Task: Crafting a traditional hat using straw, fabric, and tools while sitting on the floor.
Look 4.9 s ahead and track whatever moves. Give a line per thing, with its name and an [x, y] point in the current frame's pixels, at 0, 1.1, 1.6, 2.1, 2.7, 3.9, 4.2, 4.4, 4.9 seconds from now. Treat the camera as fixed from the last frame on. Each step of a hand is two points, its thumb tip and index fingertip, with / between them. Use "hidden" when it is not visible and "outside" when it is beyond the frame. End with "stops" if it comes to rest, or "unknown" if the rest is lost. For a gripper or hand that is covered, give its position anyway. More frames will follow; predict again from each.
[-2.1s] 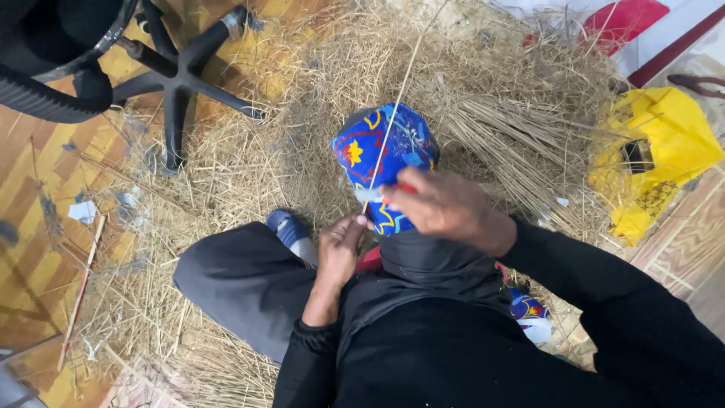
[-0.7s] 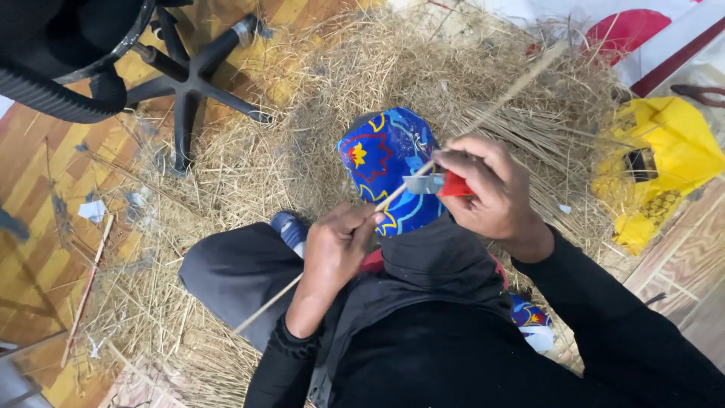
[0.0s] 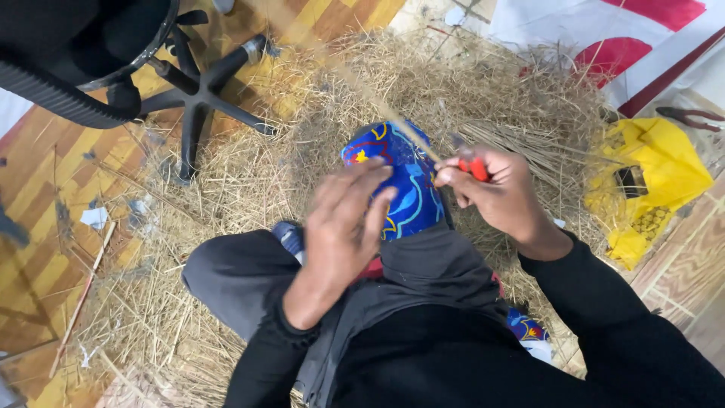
long thin bamboo strip: [351, 79] [421, 136] [403, 148] [399, 152] [392, 161] [393, 166] [390, 168] [390, 171] [388, 177]
red utility knife: [472, 165] [426, 169] [400, 196] [399, 188] [396, 194] [411, 167] [409, 168] [422, 156] [408, 172]
left hand: [393, 190]/[393, 171] [392, 204]/[397, 201] [380, 199]/[381, 201] [378, 199]/[379, 201] [377, 200]/[376, 200] [373, 210]/[373, 211] [371, 211]/[370, 211] [365, 221]/[363, 220] [378, 197]/[378, 203]
right hand: [445, 174]/[444, 169] [404, 174]/[404, 182] [402, 205]/[387, 193] [405, 194]/[402, 186] [403, 205]/[392, 200] [420, 175]/[413, 168] [416, 176]/[416, 173] [426, 166]/[414, 150] [416, 183]/[414, 175]

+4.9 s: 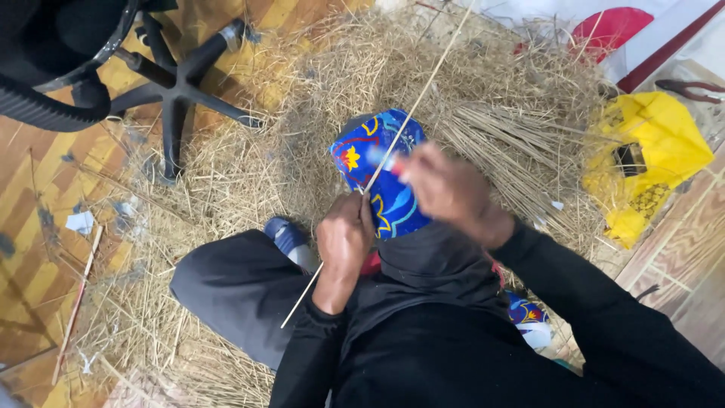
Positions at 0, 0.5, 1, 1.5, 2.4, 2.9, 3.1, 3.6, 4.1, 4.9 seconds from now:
long thin bamboo strip: [377, 171] [372, 177] [367, 179] [368, 189] [360, 199] [350, 191] [361, 188] [361, 187] [367, 192] [363, 194]
red utility knife: [399, 165] [390, 190] [402, 164] [404, 167] [401, 168] [388, 179] [399, 163] [405, 134] [400, 164] [409, 148]
left hand: [368, 194]/[368, 199] [353, 215]/[352, 214] [343, 225]/[339, 224] [363, 203]/[361, 207] [363, 199]/[362, 200] [356, 186]/[355, 188] [362, 190]/[363, 194] [361, 196]/[362, 196] [367, 199]/[367, 200] [362, 205]/[360, 203]
right hand: [407, 177]/[405, 168] [394, 200]/[379, 192] [409, 172]/[393, 159] [409, 176]/[400, 163] [406, 175]/[404, 164] [391, 190]/[381, 175] [401, 176]/[391, 157] [394, 140]/[398, 130] [406, 174]/[405, 163] [415, 153]/[420, 151]

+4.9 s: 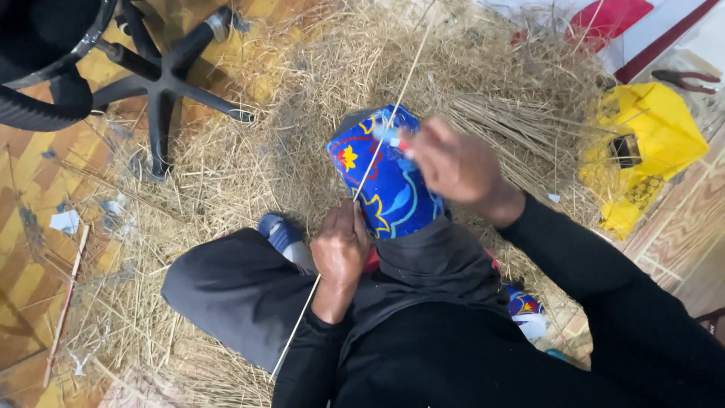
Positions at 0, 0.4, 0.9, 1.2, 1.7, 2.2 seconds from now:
red utility knife: [404, 144] [388, 171] [382, 185] [386, 175] [385, 174] [404, 130]
left hand: [358, 204]/[356, 202] [355, 203]/[353, 200] [354, 208]/[353, 206] [352, 209]/[352, 208] [350, 213]/[350, 213] [348, 218]/[347, 216]
right hand: [411, 150]/[416, 147] [393, 183]/[382, 175] [388, 195]/[384, 192] [395, 190]/[395, 188] [391, 185]/[385, 180] [403, 140]/[414, 140]

